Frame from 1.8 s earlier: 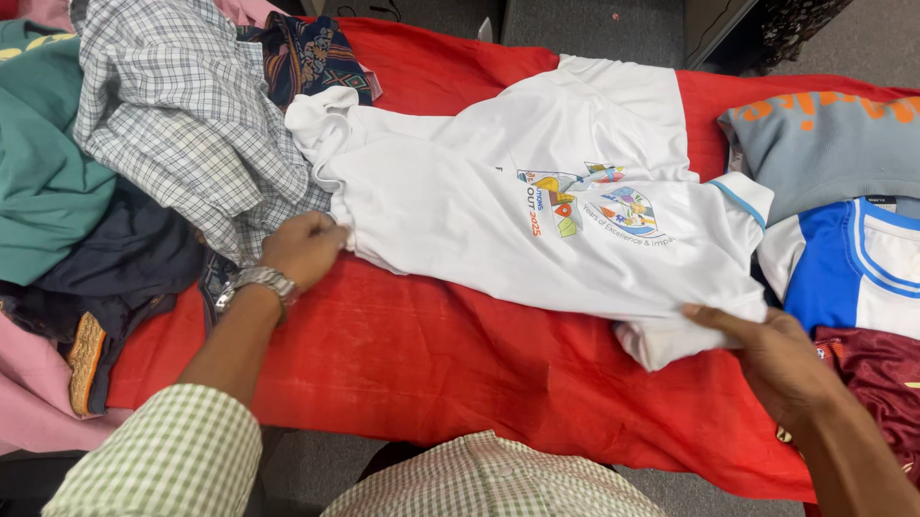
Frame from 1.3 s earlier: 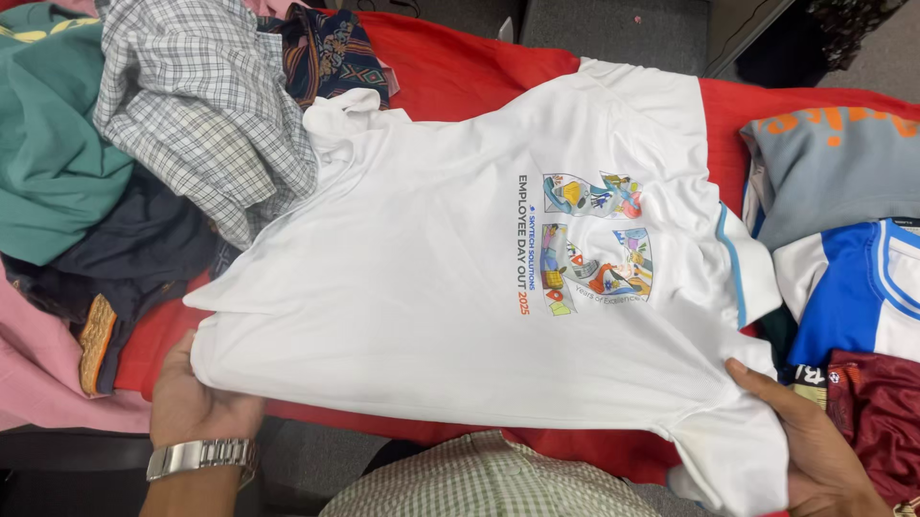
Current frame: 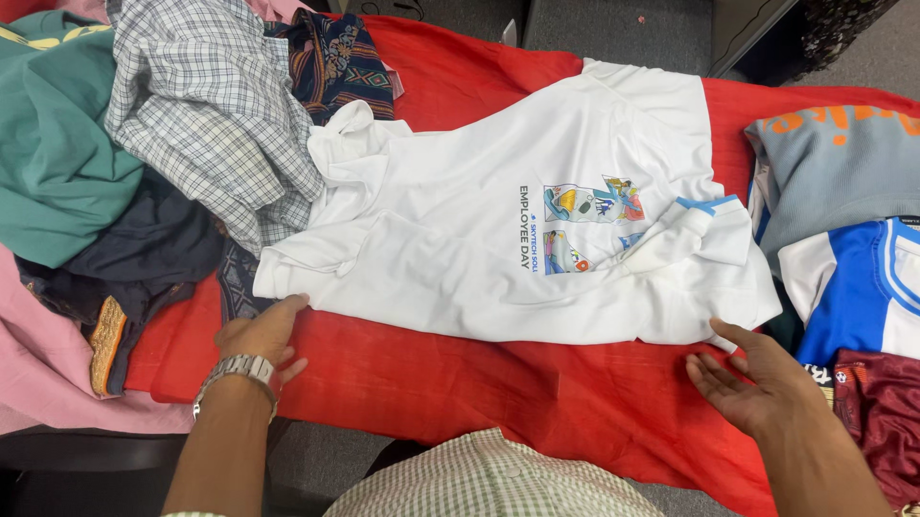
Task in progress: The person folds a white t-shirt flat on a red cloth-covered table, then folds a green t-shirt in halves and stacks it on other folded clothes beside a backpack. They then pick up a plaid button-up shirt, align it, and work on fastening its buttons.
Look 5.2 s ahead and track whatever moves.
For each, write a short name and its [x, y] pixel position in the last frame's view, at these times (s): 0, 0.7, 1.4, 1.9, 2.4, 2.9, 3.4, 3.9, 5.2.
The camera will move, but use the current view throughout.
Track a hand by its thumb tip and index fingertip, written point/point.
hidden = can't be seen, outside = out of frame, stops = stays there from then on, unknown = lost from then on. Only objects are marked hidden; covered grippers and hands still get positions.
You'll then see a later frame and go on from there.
white polo t-shirt with blue trim: [517, 223] [530, 275] [533, 268] [529, 270] [519, 274] [543, 281] [544, 277] [542, 286] [552, 268]
left hand: [299, 304]/[262, 331] [262, 350]/[253, 351] [329, 164]/[307, 148] [464, 205]/[457, 186] [491, 169]/[481, 161] [400, 154]/[386, 132] [375, 166]/[361, 146] [345, 177]/[341, 155] [609, 365]/[619, 373]
right hand: [719, 327]/[728, 346] [778, 387]/[796, 377] [781, 308]/[809, 311] [610, 250]/[607, 241] [520, 209]/[496, 153] [700, 196]/[699, 158] [779, 199]/[780, 180] [771, 191]/[792, 176] [683, 457]/[698, 438]

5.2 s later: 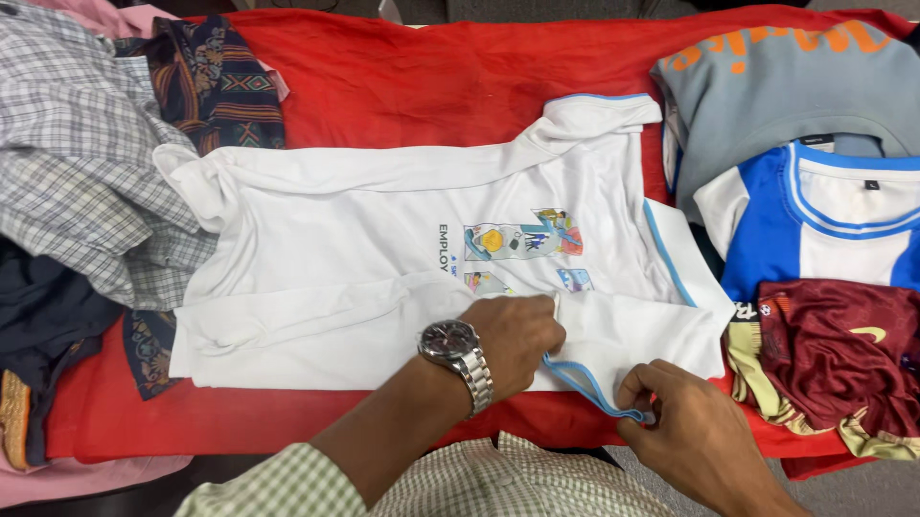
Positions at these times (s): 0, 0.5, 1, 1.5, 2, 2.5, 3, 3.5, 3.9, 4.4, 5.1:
white polo t-shirt with blue trim: [460, 258] [458, 258] [450, 260] [460, 287] [459, 284] [460, 296] [464, 297] [463, 300] [467, 300] [470, 299] [474, 288]
left hand: [533, 345]/[545, 351] [474, 280]/[473, 262] [279, 171]/[265, 122] [265, 248]/[274, 214] [214, 229]/[204, 201] [191, 291]/[201, 273] [203, 320]/[211, 290] [187, 356]/[198, 330] [201, 361]/[196, 312] [222, 338]/[173, 366] [246, 362]/[241, 326]
right hand: [619, 419]/[630, 397] [586, 340]/[607, 335] [569, 177]/[536, 119] [584, 230]/[569, 205] [643, 193]/[649, 179] [637, 252]/[633, 238] [598, 335]/[583, 299] [645, 277]/[635, 266] [524, 256]/[513, 257] [503, 272]/[519, 215] [289, 313]/[258, 234]

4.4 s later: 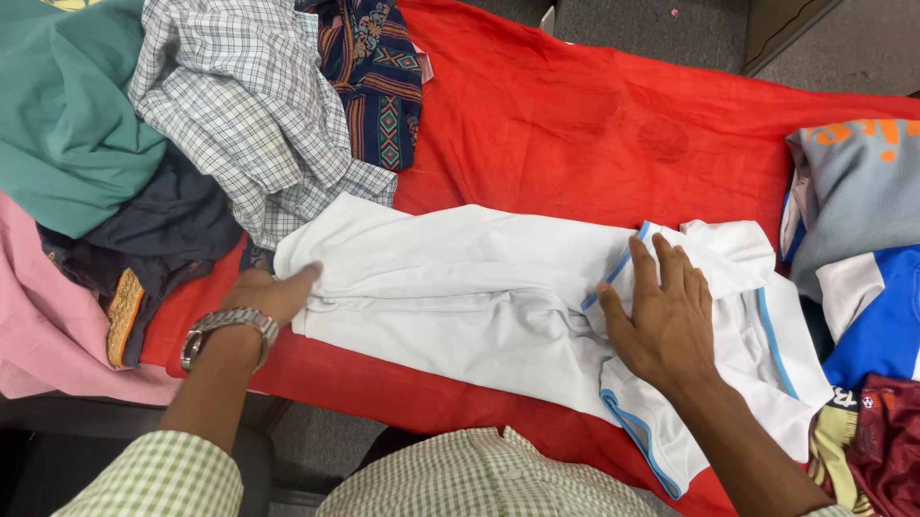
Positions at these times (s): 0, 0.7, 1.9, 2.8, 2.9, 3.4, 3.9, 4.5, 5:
white polo t-shirt with blue trim: [561, 309] [573, 300] [618, 311] [645, 317] [650, 324] [705, 325] [702, 348] [912, 373] [904, 430]
left hand: [319, 275]/[266, 288] [344, 304]/[344, 269] [523, 338]/[498, 290] [472, 292]/[455, 302] [498, 290]/[475, 297] [875, 435]/[798, 356] [666, 342]/[581, 302] outside [876, 322]/[737, 181]
right hand: [603, 293]/[636, 241] [388, 271]/[382, 190] [570, 286]/[574, 279] [584, 304]/[623, 255] [575, 291]/[582, 266] [854, 331]/[771, 298] [778, 363]/[831, 339] outside/[864, 320] outside/[859, 337]

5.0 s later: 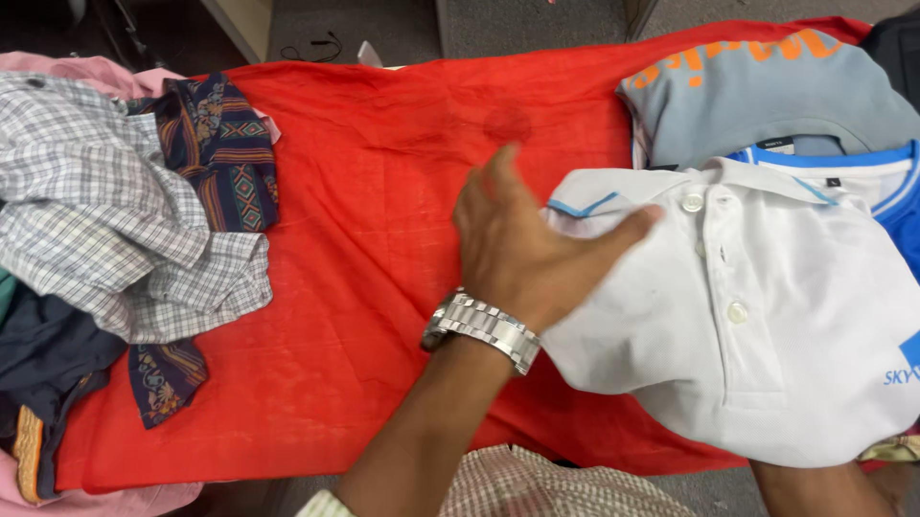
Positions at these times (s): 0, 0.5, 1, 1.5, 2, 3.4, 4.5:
white polo t-shirt with blue trim: [740, 309] [768, 330] [682, 342] [700, 333] [797, 265] [752, 268] [752, 268]
left hand: [644, 225]/[504, 144] [649, 243]/[651, 253] [654, 239]/[640, 247] [707, 267]/[684, 243] [756, 289]/[809, 184] [329, 330]/[326, 320] unknown
right hand: [746, 241]/[693, 239] [884, 270]/[818, 252] [791, 314]/[740, 302] [784, 359]/[757, 319] [804, 352]/outside [622, 299]/[706, 272] [225, 254]/[231, 261]

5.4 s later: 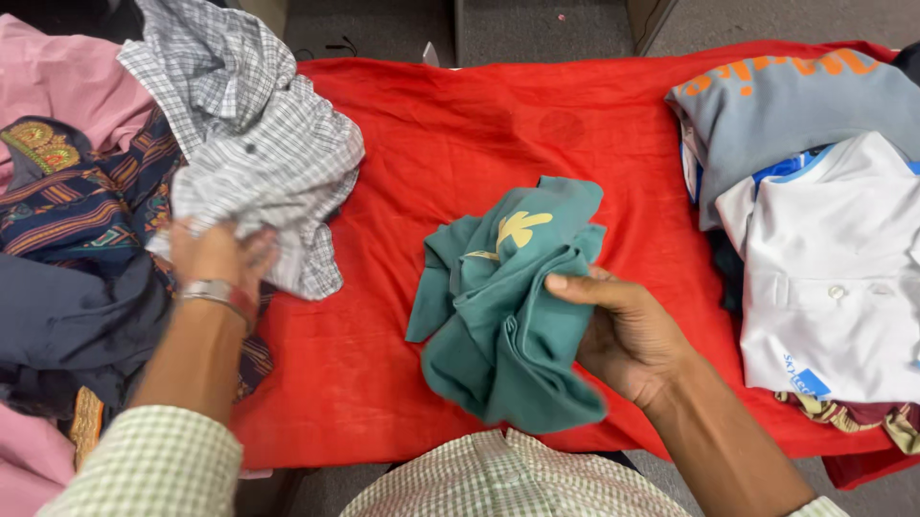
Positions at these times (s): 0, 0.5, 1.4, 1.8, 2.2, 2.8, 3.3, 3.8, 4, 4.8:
green t-shirt with yellow lettering: [510, 302] [554, 257] [506, 292] [416, 294] [391, 299] [431, 366] [462, 355] [521, 224] [491, 245] [512, 281]
white and grey plaid button-up shirt: [252, 144] [117, 146] stops
left hand: [220, 220]/[199, 207] [415, 185]/[425, 202] [414, 191]/[448, 180] [310, 203]/[344, 197] [269, 208]/[286, 210] [395, 268]/[421, 242] [406, 236]/[437, 251] [196, 162]/[230, 154] [153, 191]/[195, 169] [377, 280]/[405, 301]
right hand: [563, 269]/[530, 262] [550, 291]/[569, 273] [536, 289]/[542, 279] [467, 260]/[468, 288] [458, 297]/[470, 288] [407, 339]/[407, 280] [467, 303]/[480, 288] [705, 41]/[671, 58] [643, 130]/[630, 131] [626, 189]/[605, 190]

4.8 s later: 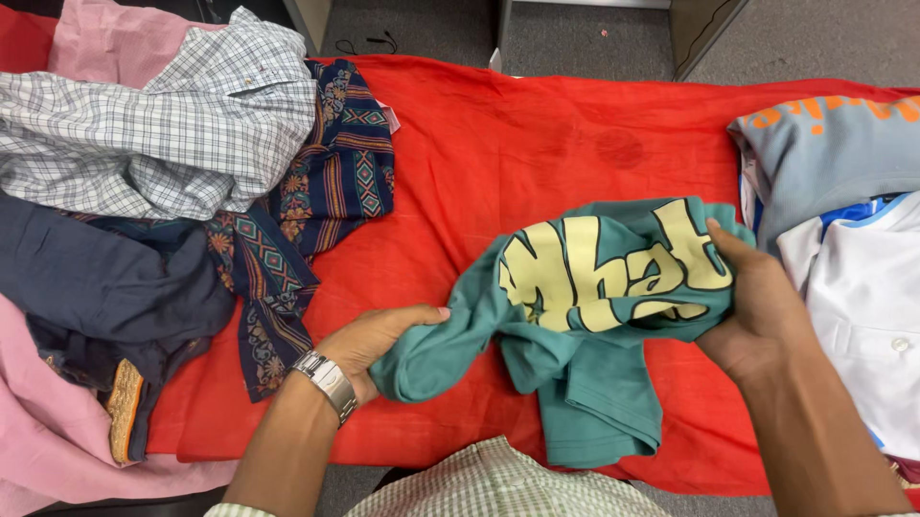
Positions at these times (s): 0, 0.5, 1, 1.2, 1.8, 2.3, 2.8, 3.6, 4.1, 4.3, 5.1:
green t-shirt with yellow lettering: [575, 302] [513, 341] [461, 271] [507, 270] [521, 250] [522, 279] [518, 287] [521, 247] [529, 278] [528, 277] [522, 243]
left hand: [436, 287]/[456, 309] [483, 268]/[508, 295] [409, 182]/[421, 169] [335, 217]/[344, 204] [381, 317]/[402, 313] [407, 348]/[434, 305] [432, 292]/[448, 272] [302, 309]/[326, 288] [324, 365]/[336, 377] [295, 354]/[305, 358] [277, 194]/[319, 205]
right hand: [704, 221]/[679, 219] [500, 339]/[492, 300] [577, 357]/[589, 337] [703, 289]/[695, 274] [533, 311]/[537, 354] [634, 252]/[619, 255] [601, 292]/[596, 272] [760, 318]/[761, 297] [758, 356]/[756, 358] [765, 348]/[777, 345] [796, 297]/[770, 303]

